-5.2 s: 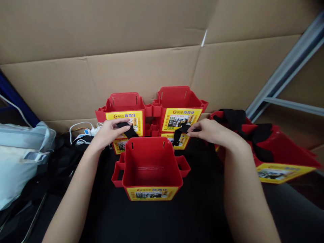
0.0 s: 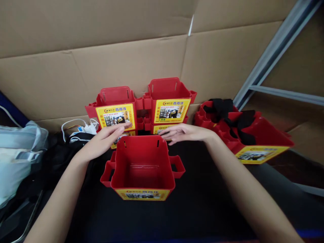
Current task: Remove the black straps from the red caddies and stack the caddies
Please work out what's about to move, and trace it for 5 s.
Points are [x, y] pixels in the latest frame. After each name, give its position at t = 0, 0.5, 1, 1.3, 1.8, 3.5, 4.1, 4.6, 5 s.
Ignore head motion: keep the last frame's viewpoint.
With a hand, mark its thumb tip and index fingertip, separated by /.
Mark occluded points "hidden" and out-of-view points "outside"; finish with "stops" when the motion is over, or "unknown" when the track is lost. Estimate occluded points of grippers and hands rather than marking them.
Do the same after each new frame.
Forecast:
red plastic caddy with yellow label: [143, 167] [143, 167] [144, 167] [144, 169] [144, 172] [144, 178] [146, 178] [147, 177] [147, 176]
black strap with metal rings: [165, 137] [160, 134] [166, 132] [168, 135] [166, 134] [164, 174] [151, 146] [143, 173] [148, 173]
left hand: [126, 129]/[133, 125] [143, 139]/[155, 132] stops
right hand: [172, 140]/[160, 134] [160, 140]/[159, 146] [160, 137]/[157, 138] [160, 140]/[160, 141] [161, 141]/[152, 133] [155, 144]/[154, 145] stops

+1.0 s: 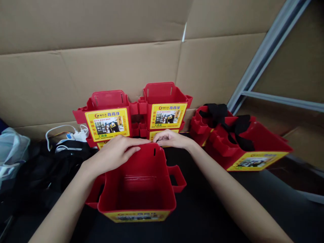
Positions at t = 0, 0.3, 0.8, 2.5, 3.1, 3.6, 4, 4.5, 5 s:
red plastic caddy with yellow label: [138, 181] [138, 184] [138, 188] [138, 196] [140, 197] [141, 196] [142, 195] stops
black strap with metal rings: [162, 139] [164, 142] [162, 142] [161, 189] [146, 155] [137, 189] [143, 189] [135, 186] [135, 176]
right hand: [156, 145]/[153, 145] [156, 148]/[156, 150] [157, 149]/[147, 140] [150, 153]/[150, 155] [149, 154]/[148, 155] [150, 154]/[148, 155] [150, 153]/[148, 155] [153, 152]/[150, 154] [158, 179]/[167, 182]

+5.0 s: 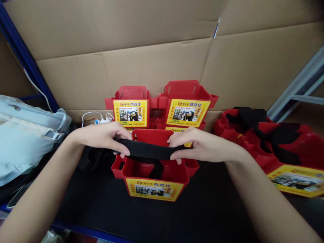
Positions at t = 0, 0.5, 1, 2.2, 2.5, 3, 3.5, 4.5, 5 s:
red plastic caddy with yellow label: [155, 167] [151, 164] [142, 162] [151, 163] [151, 164] [149, 164] [151, 170] [151, 172] [151, 173]
black strap with metal rings: [149, 151] [153, 150] [124, 163] [133, 156] [132, 155] [118, 169] [162, 182] [154, 195] [139, 181]
left hand: [129, 152]/[125, 154] [130, 123]/[131, 122] [137, 120]/[131, 129] [146, 135]/[141, 139] [147, 135]/[144, 140] [132, 137]/[124, 144] [137, 136]/[133, 141] [134, 133]/[135, 138] [133, 134]/[134, 139]
right hand: [170, 155]/[177, 163] [143, 142]/[138, 136] [144, 144]/[137, 146] [175, 148]/[172, 154] [176, 175]/[176, 190] [160, 135]/[156, 134] [146, 138]/[142, 140] [170, 136]/[168, 136] [167, 136]/[164, 136]

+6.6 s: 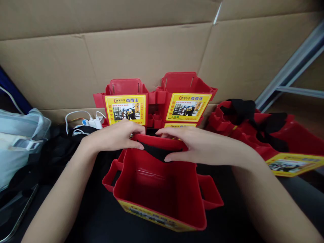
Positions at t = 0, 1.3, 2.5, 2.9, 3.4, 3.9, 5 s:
red plastic caddy with yellow label: [160, 182] [164, 189] stops
black strap with metal rings: [157, 153] [158, 159] stops
left hand: [144, 145]/[139, 142] [132, 136]/[141, 141] [136, 132]/[139, 135] [135, 128]/[133, 134] [133, 139]/[135, 134] [120, 128]/[120, 136] [94, 100]/[95, 98]
right hand: [165, 153]/[158, 138] [153, 121]/[147, 121] [151, 133]/[147, 133] [148, 141]/[139, 130] [193, 123]/[185, 122] [167, 120]/[158, 120] [169, 155]/[164, 154]

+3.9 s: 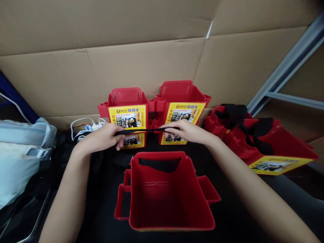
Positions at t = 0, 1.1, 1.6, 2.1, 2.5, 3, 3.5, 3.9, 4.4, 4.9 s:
left hand: [124, 137]/[124, 145] [101, 115]/[101, 113] [123, 121]/[121, 119] [135, 130]/[131, 130] [159, 127]/[152, 127] [157, 123]/[150, 129] unknown
right hand: [166, 129]/[158, 128] [168, 159]/[163, 158] [162, 150]/[157, 149] [175, 158]/[172, 155] [176, 115]/[174, 117] [160, 126]/[161, 123] [164, 123]/[160, 115] [166, 122]/[163, 114] [165, 126]/[160, 122] [164, 122]/[161, 122]

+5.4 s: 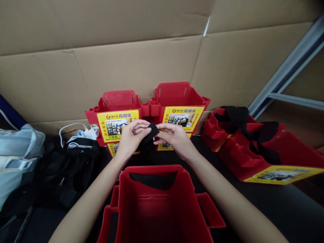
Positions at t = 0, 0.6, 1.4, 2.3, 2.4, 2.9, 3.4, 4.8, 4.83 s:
left hand: [152, 129]/[150, 125] [151, 132]/[150, 126] [152, 134]/[151, 130] [152, 131]/[150, 130] [153, 132]/[151, 130] [154, 137]/[156, 133] [152, 133]/[151, 134] [150, 132]/[149, 136] [150, 131]/[149, 135]
right hand: [154, 132]/[154, 129] [160, 127]/[158, 119] [156, 135]/[155, 130] [154, 133]/[155, 134] [156, 134]/[156, 135] [158, 133]/[160, 132] [155, 133]/[153, 132] [157, 136]/[148, 137] [158, 136]/[148, 138]

